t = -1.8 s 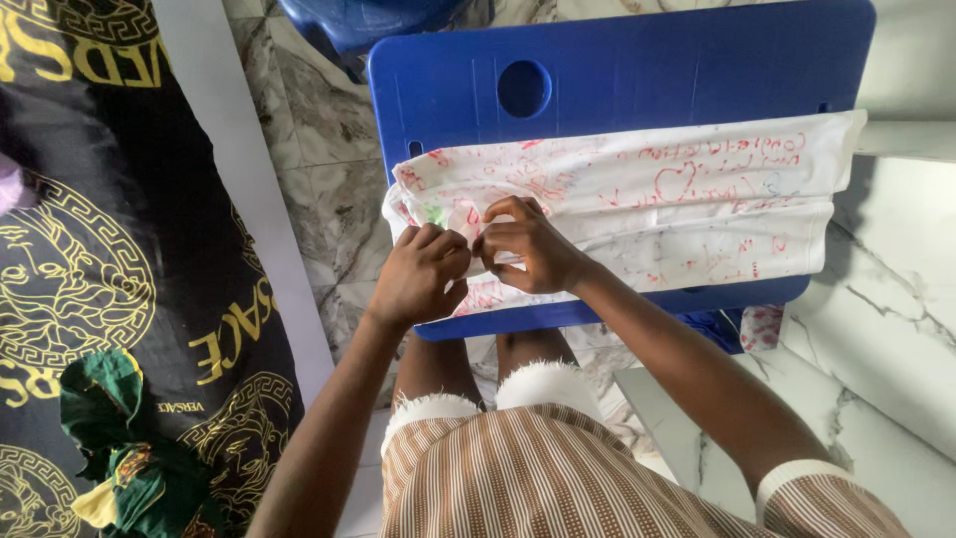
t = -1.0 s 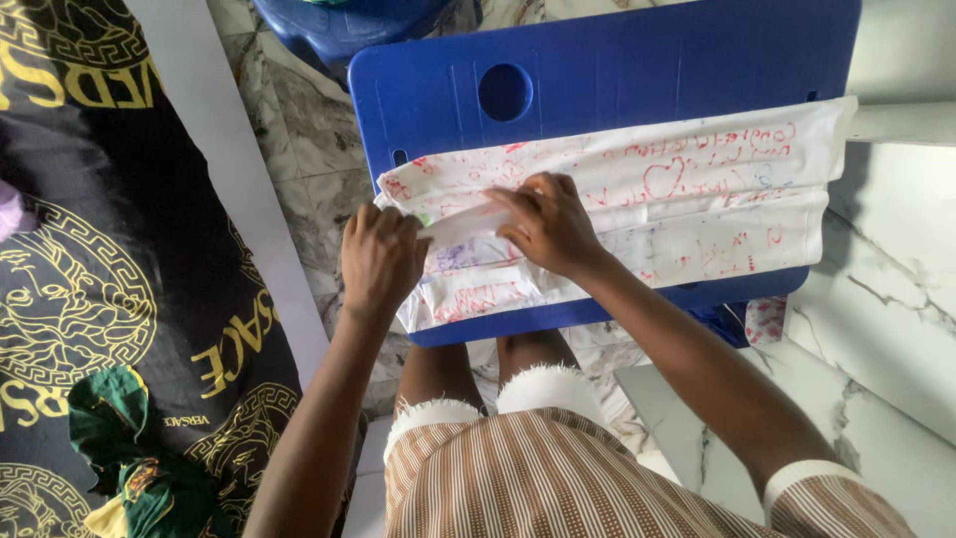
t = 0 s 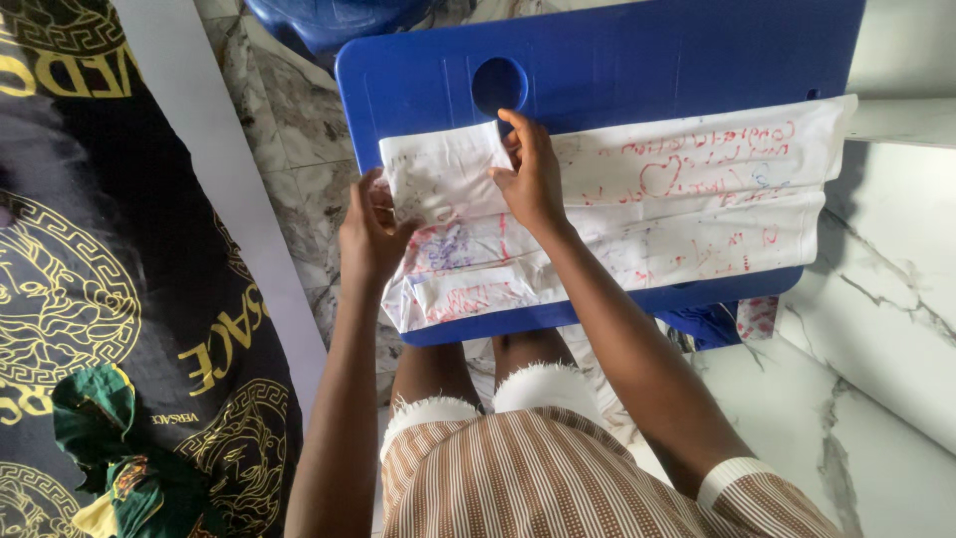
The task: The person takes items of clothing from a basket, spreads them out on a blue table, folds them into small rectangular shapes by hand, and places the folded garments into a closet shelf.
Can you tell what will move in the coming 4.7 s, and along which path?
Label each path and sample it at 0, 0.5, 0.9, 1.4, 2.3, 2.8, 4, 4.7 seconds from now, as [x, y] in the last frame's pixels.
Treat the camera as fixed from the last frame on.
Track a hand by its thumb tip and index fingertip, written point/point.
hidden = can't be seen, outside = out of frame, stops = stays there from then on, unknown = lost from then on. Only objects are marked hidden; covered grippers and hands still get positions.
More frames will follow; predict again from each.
white T-shirt with red writing: [615, 209] [615, 209] [612, 211] [619, 210] [630, 202] [627, 194] [702, 225] [693, 219]
left hand: [412, 219]/[381, 174] [415, 228]/[396, 219] [408, 232]/[399, 231] [410, 176]/[386, 178] [418, 205]/[400, 193] [469, 199]/[434, 155] [820, 142]/[826, 137] [805, 156]/[823, 159]
right hand: [491, 170]/[504, 112] [490, 169]/[500, 118] [490, 171]/[498, 121] [487, 151]/[507, 131] [509, 178]/[524, 158] [498, 169]/[523, 128] [822, 221]/[860, 224] [780, 257]/[805, 248]

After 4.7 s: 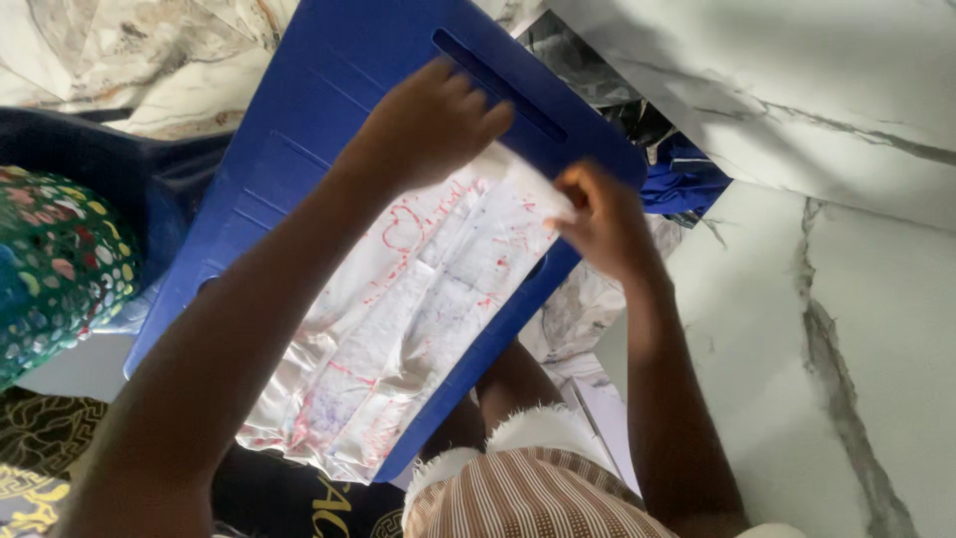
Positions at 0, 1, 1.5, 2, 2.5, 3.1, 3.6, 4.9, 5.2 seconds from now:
white T-shirt with red writing: [411, 299] [413, 295] [411, 284] [371, 336] [367, 346] [364, 349] [372, 343] [360, 336] [362, 319]
left hand: [464, 133]/[478, 123] [453, 166]/[466, 105] [426, 136]/[425, 115] [319, 263]/[330, 264] [300, 296]/[307, 296] [362, 239]/[361, 200] [350, 214]/[353, 208] [338, 387]/[323, 352] [423, 398]/[393, 344]
right hand: [549, 224]/[565, 194] [460, 224]/[500, 160] [527, 225]/[556, 203] [477, 343]/[481, 340] [431, 399]/[448, 371] [449, 325]/[493, 279] [476, 307]/[490, 293] [395, 409]/[388, 373] [415, 380]/[402, 340]

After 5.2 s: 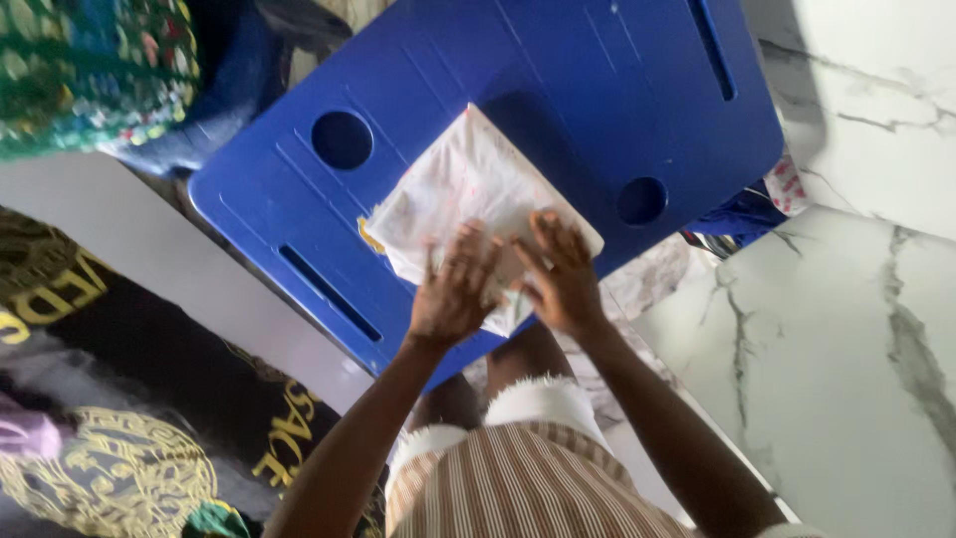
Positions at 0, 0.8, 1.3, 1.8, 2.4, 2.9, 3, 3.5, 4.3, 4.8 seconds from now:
white T-shirt with red writing: [478, 206] [475, 236] [462, 243] [452, 244] [456, 241] [467, 277] [460, 292] [535, 472] outside outside
left hand: [509, 307]/[497, 242] [474, 335]/[488, 312] [418, 276]/[410, 260] [375, 279]/[353, 276] [406, 271]/[368, 276] [406, 306]/[406, 295] [395, 335]/[402, 320] outside/[435, 520] outside outside
right hand: [514, 283]/[517, 237] [580, 290]/[556, 267] [504, 197]/[514, 182] [495, 187]/[511, 168] [499, 195]/[526, 159] [503, 255]/[505, 236] [512, 280]/[511, 265] [633, 503]/[625, 463] outside outside

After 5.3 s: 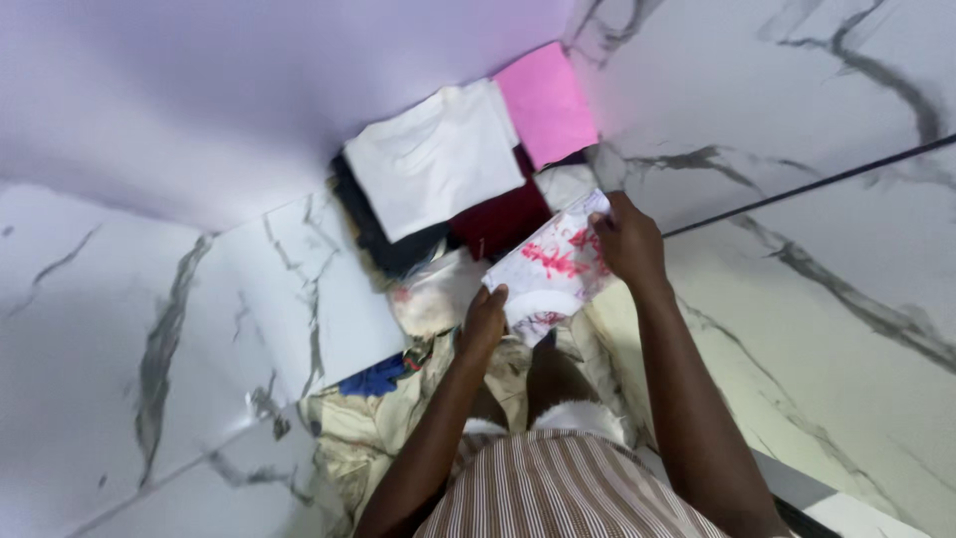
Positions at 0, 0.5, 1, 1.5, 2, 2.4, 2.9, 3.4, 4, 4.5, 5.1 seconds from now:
white T-shirt with red writing: [550, 269] [535, 165] [511, 95] [515, 89] [511, 74] [522, 96] [522, 96] hidden hidden hidden hidden
left hand: [503, 286]/[508, 286] [484, 163]/[472, 166] [469, 88]/[462, 97] [515, 99]/[499, 66] [505, 110]/[487, 72] [469, 216]/[445, 190] [430, 519]/[395, 513] outside outside outside outside
right hand: [595, 217]/[605, 202] [590, 113]/[601, 92] [561, 39]/[568, 14] [521, 73]/[541, 39] [511, 95]/[525, 47] [474, 211]/[453, 165] [413, 523]/outside outside outside outside outside

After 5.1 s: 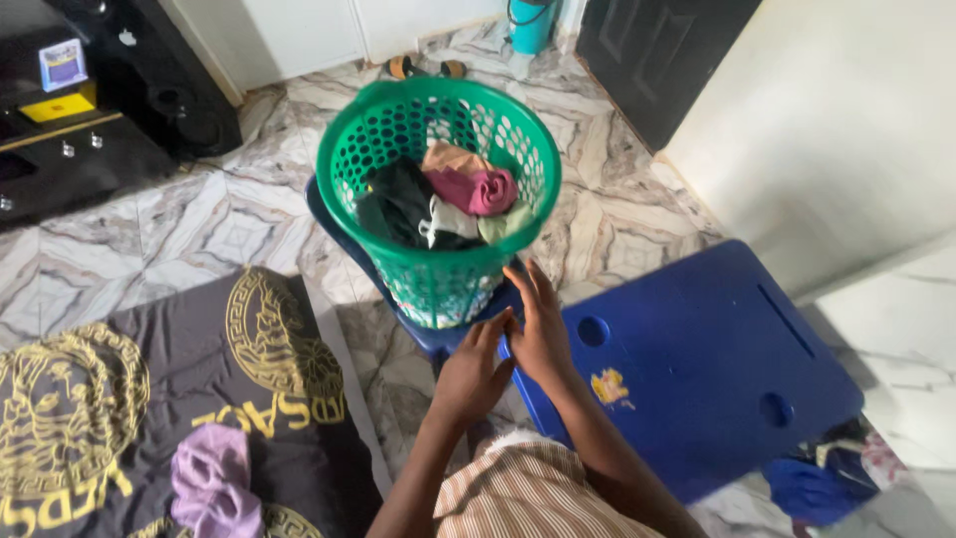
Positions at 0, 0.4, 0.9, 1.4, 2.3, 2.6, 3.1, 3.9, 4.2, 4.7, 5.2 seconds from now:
black garment: [397, 199] [397, 199] [415, 196] [442, 169] [519, 252] [627, 329] [637, 387] [660, 408] [673, 418] [671, 419] [652, 413]
left hand: [516, 364]/[508, 311] [411, 214]/[413, 187] [411, 117]/[409, 106] [412, 112]/[439, 132] [534, 186]/[552, 189] [612, 274]/[621, 306] [566, 366]/[565, 382] [628, 373]/[644, 387] [680, 428]/[692, 402] [672, 443]/[676, 406] [647, 384]/[648, 400]
right hand: [513, 317]/[513, 269] [422, 180]/[419, 140] [426, 173]/[438, 161] [431, 156]/[423, 165] [660, 254]/[670, 236] [649, 279]/[653, 288] [568, 398]/[569, 391] [707, 454]/[702, 408] [727, 414]/[708, 414] [711, 428]/[709, 412] [712, 411]/[709, 400]

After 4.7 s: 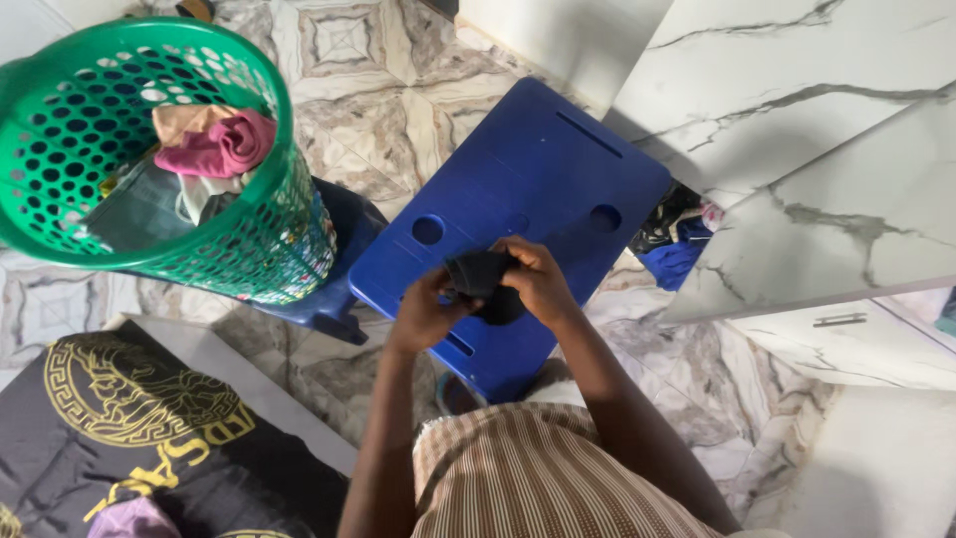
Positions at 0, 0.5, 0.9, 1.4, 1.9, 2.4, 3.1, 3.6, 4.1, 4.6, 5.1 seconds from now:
black garment: [485, 282] [475, 284] [512, 269] [479, 289] [528, 253] [540, 280] [493, 256] [491, 242] [524, 227] [570, 119] [598, 163]
left hand: [478, 306]/[470, 272] [448, 264]/[461, 276] [562, 281]/[551, 264] [478, 325]/[456, 271] [438, 268]/[447, 260] [483, 338]/[459, 321] [441, 298]/[438, 303] [435, 287]/[429, 286] [428, 233]/[412, 224] [432, 148]/[431, 145] [480, 109]/[467, 97]
right hand: [500, 276]/[492, 264] [499, 261]/[498, 251] [492, 268]/[481, 255] [509, 234]/[484, 251] [607, 199]/[567, 195] [612, 289]/[598, 264] [564, 271]/[573, 247] [573, 255]/[562, 238] [631, 134]/[626, 122] [674, 113]/[702, 93] [714, 84]/[750, 47]

